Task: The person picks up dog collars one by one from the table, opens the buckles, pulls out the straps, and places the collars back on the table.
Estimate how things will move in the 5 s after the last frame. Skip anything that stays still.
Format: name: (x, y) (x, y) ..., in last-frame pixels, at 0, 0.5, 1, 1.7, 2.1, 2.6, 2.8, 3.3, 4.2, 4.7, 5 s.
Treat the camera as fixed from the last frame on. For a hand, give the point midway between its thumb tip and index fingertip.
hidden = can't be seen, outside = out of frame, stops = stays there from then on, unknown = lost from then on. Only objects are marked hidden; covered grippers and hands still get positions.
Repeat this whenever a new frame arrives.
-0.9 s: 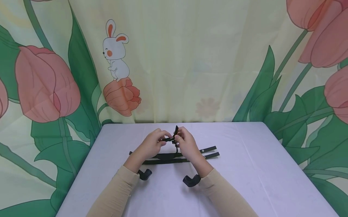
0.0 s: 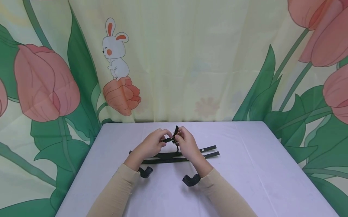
black dog collar: (165, 156) (166, 155) (165, 154) (166, 154) (167, 155) (167, 155) (167, 155) (168, 154) (170, 154) (171, 155) (173, 158)
left hand: (171, 142) (172, 140) (171, 142) (171, 141) (171, 141) (171, 140) (170, 138) (168, 136) (163, 134) (167, 138) (170, 139)
right hand: (176, 134) (176, 134) (175, 134) (177, 133) (177, 133) (176, 132) (176, 133) (177, 137) (183, 138) (180, 140) (178, 139)

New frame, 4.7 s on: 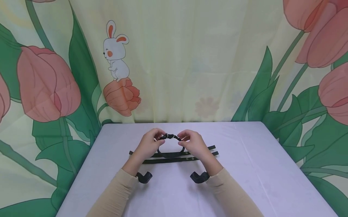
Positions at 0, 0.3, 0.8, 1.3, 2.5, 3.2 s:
black dog collar: (171, 155) (173, 158) (175, 162) (173, 162) (170, 163) (171, 166)
left hand: (167, 138) (169, 139) (171, 142) (160, 139) (142, 151) (137, 164)
right hand: (180, 140) (178, 139) (178, 141) (190, 138) (211, 144) (216, 154)

